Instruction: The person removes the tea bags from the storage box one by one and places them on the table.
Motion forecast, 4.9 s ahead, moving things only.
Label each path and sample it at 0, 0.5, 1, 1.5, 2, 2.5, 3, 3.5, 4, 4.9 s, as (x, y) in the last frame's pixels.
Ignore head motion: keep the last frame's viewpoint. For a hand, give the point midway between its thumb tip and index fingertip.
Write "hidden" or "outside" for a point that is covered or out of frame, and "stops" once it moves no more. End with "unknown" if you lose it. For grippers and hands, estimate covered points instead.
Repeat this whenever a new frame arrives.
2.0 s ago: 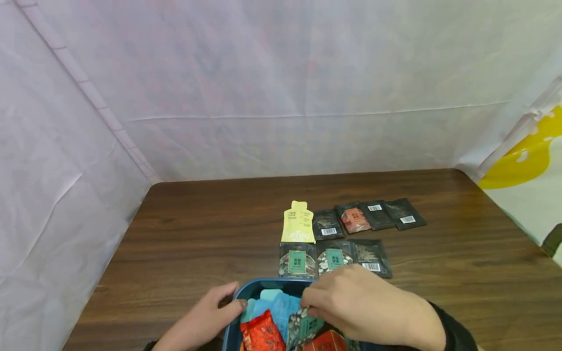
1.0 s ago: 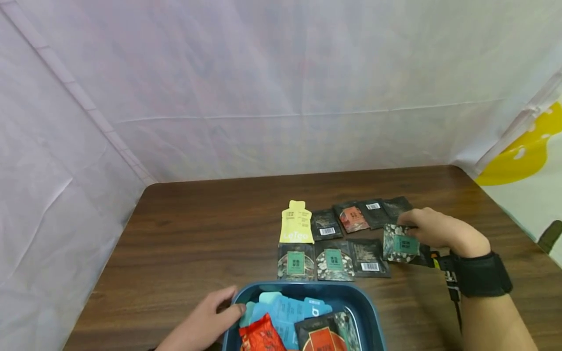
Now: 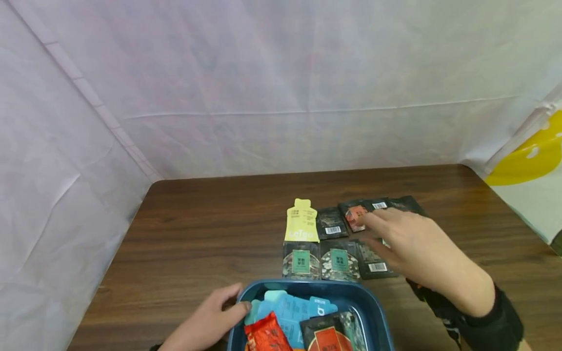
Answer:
black and orange tea sachet: (326, 335) hidden hidden hidden (339, 276) (431, 229) (442, 253) (437, 249) stops
right hand: (355, 236) (303, 344) (295, 348) (306, 337) (346, 267) (434, 215) (436, 228) (410, 215) (331, 293) outside

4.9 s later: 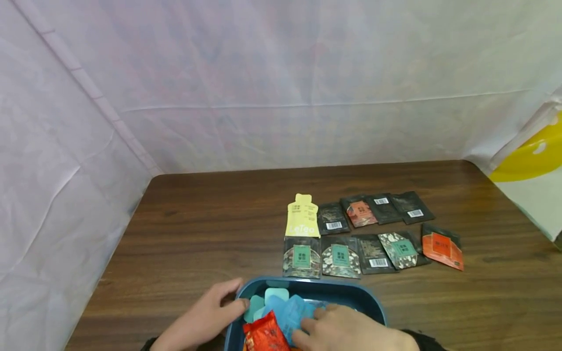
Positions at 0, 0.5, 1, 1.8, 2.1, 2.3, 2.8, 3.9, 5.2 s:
black floral tea sachet with green label: hidden hidden (300, 267) (295, 288) (288, 283) stops
long orange packet: hidden hidden hidden hidden hidden hidden hidden (269, 345) (303, 286)
dark blue plastic storage box: (308, 319) (289, 322) (293, 334) (296, 338) (297, 338) (298, 336) stops
left hand: (245, 302) (233, 307) (227, 323) (229, 329) (230, 328) stops
right hand: outside (302, 346) (304, 262) (299, 276) (306, 265) (302, 276) outside (285, 347) (341, 286)

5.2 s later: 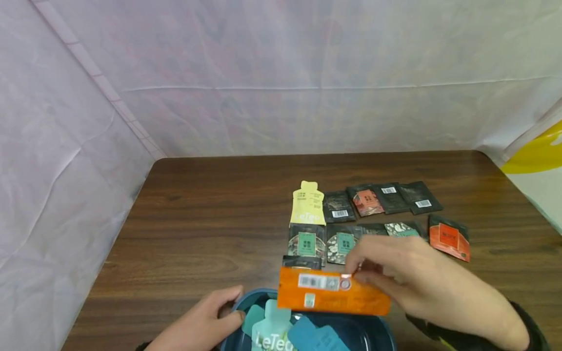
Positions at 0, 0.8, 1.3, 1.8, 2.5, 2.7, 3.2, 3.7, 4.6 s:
long orange packet: (334, 292) (356, 278) (351, 283) stops
blue LeTea pouch: (318, 337) (318, 337) (318, 337) (310, 338) (308, 342) (307, 343) (306, 347) (392, 279) (425, 300)
right hand: (350, 278) (362, 258) (349, 263) (320, 349) outside outside outside (394, 258) (416, 263)

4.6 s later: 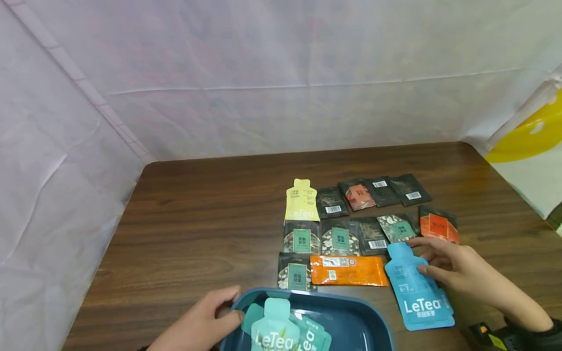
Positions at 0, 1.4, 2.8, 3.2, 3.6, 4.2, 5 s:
red foil tea packet: hidden hidden (386, 323) (482, 270) (465, 271) (446, 272) (446, 272)
mint green LeTea pouch: (276, 331) (276, 331) (276, 331) (276, 331) (276, 331) (276, 331) (271, 313)
right hand: (408, 254) outside (375, 279) (455, 228) (450, 244) (433, 238) outside

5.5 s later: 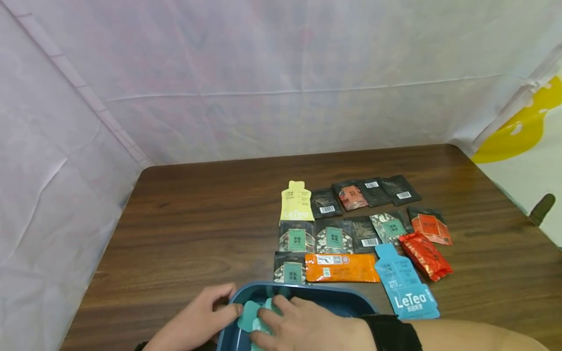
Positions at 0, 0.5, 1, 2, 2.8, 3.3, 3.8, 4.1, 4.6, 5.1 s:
mint green LeTea pouch: (263, 323) hidden hidden (441, 283) (451, 296) (463, 309) stops
dark teal LeTea pouch: (249, 315) (249, 315) (249, 315) (249, 315) (249, 315) (249, 315) (249, 315) (264, 324) (264, 323) (281, 310)
right hand: outside outside outside (452, 272) unknown

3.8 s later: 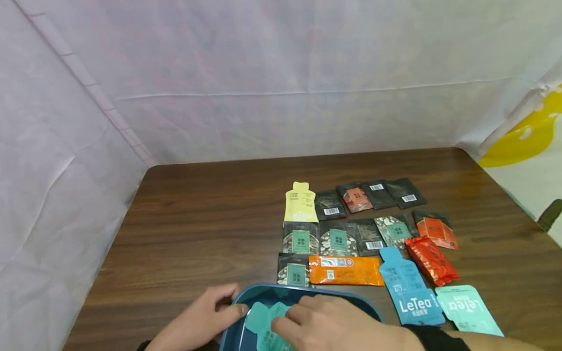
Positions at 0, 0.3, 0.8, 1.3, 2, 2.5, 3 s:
dark teal LeTea pouch: (270, 329) (267, 325) (266, 325) (282, 314) (324, 283) (476, 222) (491, 271)
right hand: (277, 343) (266, 347) (268, 350) (286, 336) (335, 290) (478, 226) (484, 262)

